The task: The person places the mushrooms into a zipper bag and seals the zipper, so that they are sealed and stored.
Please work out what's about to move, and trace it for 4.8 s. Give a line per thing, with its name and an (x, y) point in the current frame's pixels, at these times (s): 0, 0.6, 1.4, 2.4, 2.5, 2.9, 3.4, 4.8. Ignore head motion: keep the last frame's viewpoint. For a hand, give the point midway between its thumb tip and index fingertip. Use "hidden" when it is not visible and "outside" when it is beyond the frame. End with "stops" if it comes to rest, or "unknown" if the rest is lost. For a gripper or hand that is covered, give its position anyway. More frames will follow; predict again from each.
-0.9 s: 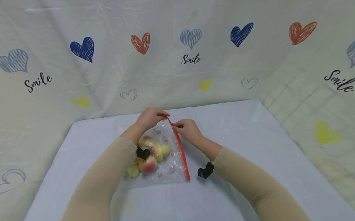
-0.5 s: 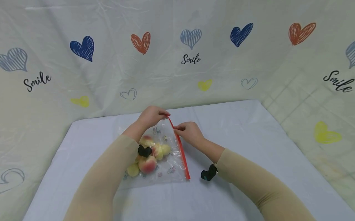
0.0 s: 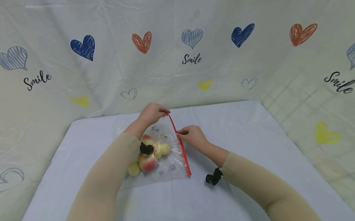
left hand: (173, 113) (173, 113) (173, 112) (173, 111) (175, 112) (180, 112) (173, 112) (147, 150)
right hand: (181, 136) (185, 144) (190, 158) (194, 171) (195, 173) (196, 176) (198, 166) (173, 149)

